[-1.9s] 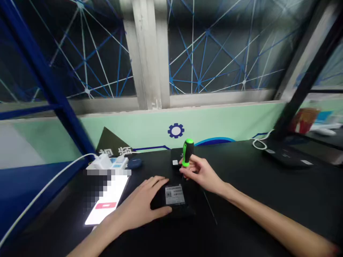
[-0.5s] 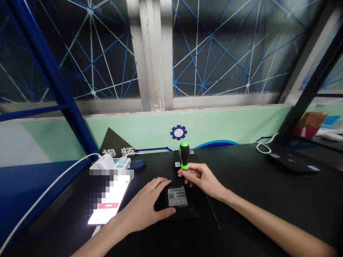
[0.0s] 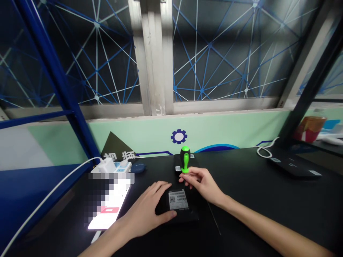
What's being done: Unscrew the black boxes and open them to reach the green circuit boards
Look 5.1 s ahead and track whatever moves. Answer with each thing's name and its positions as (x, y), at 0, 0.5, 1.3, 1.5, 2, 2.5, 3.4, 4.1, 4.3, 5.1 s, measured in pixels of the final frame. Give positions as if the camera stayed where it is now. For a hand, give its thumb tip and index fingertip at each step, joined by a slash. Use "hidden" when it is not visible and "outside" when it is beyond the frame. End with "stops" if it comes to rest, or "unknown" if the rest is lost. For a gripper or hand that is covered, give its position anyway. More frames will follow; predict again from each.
bright green and black screwdriver: (185, 167) (187, 167) (186, 169) (186, 166) (188, 165) (188, 166) (188, 166) (185, 164) (186, 167) (205, 176)
right hand: (183, 177)/(182, 179) (185, 175)/(183, 178) (181, 180)/(183, 179) (184, 176)/(184, 179) (183, 176)/(183, 179) (182, 176)/(186, 178) (181, 176)/(186, 176) (183, 173)/(179, 175) (180, 175)/(182, 178) (188, 170)/(190, 181)

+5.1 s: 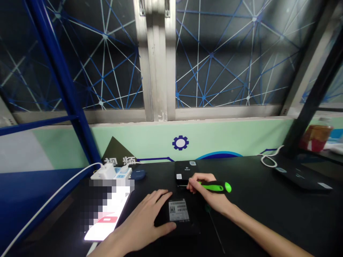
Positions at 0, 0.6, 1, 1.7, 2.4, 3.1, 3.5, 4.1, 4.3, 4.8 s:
bright green and black screwdriver: (208, 187) (212, 181) (214, 180) (206, 179) (191, 181) stops
black box with barcode label: (179, 213) (179, 232) (180, 232) (180, 228) (182, 223) stops
left hand: (173, 225)/(173, 193) (169, 207)/(164, 201) (168, 206)/(165, 212) (164, 202)/(153, 215) (168, 205)/(155, 216) (170, 213)/(158, 224) stops
right hand: (189, 179)/(192, 191) (194, 173)/(196, 189) (197, 172)/(201, 190) (189, 175)/(202, 196) (176, 189)/(188, 191) (186, 192)/(188, 191) (186, 190)/(184, 192) (185, 194)/(191, 191) (185, 192)/(188, 191) (184, 193)/(188, 191)

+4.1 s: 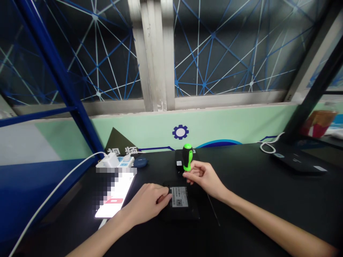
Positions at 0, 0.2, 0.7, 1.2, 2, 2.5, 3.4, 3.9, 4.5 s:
right hand: (183, 177)/(189, 174) (183, 174)/(186, 175) (183, 175)/(186, 175) (184, 173)/(188, 173) (184, 175)/(191, 173) (184, 172)/(186, 174) (184, 173)/(186, 173) (185, 172)/(187, 172) (187, 170)/(185, 171)

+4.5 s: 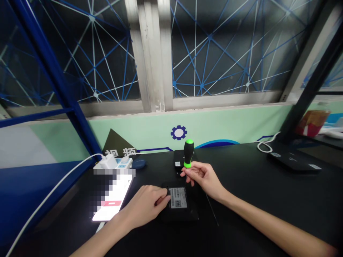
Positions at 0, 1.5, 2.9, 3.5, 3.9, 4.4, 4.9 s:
bright green and black screwdriver: (188, 162) (208, 174) (213, 171) (191, 164) (188, 166) stops
left hand: (169, 197)/(156, 205) (169, 196)/(157, 204) (166, 192)/(152, 210) (168, 196)/(154, 208) (170, 196)/(155, 206) (170, 188)/(156, 195) (169, 188)/(155, 196)
right hand: (186, 171)/(183, 172) (190, 164)/(193, 180) (196, 163)/(202, 185) (176, 162)/(193, 180) (173, 167)/(189, 181) (184, 184)/(187, 181) (184, 184)/(187, 184)

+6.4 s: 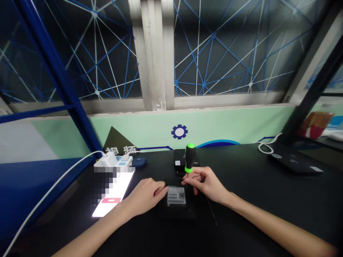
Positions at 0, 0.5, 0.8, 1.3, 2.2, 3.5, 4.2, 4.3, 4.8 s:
left hand: (168, 188)/(155, 197) (168, 188)/(154, 197) (168, 187)/(155, 196) (169, 187)/(155, 197) (168, 187)/(155, 196) (158, 191)/(155, 196) (164, 190)/(161, 196) (163, 190)/(163, 194) (162, 190)/(163, 193)

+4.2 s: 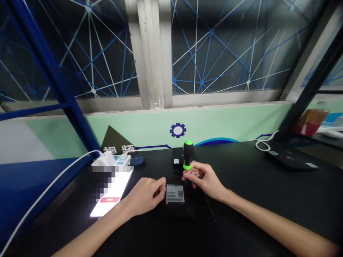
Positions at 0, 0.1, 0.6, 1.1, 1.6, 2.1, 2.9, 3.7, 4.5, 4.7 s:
bright green and black screwdriver: (187, 163) (187, 163) (187, 164) (189, 165) (189, 165) (194, 161) (211, 172) (212, 172) (222, 164) (216, 165)
black box with barcode label: (176, 197) (176, 197) (176, 197) (176, 197) (176, 197) (176, 197) (176, 197) (176, 197) (176, 215) (179, 211)
left hand: (163, 189)/(159, 194) (162, 188)/(161, 192) (161, 189)/(162, 191) (161, 188)/(163, 190) (161, 187)/(162, 190) (161, 187)/(162, 190) (161, 188)/(161, 191) (162, 187)/(162, 191) (171, 208)/(166, 195) (170, 192)/(165, 187)
right hand: (184, 176)/(185, 176) (184, 176)/(185, 176) (184, 176)/(185, 176) (184, 177)/(185, 178) (184, 177)/(186, 176) (189, 171)/(189, 172) (195, 163)/(197, 182) (196, 163)/(198, 181) (219, 146)/(209, 153) (211, 145)/(206, 151)

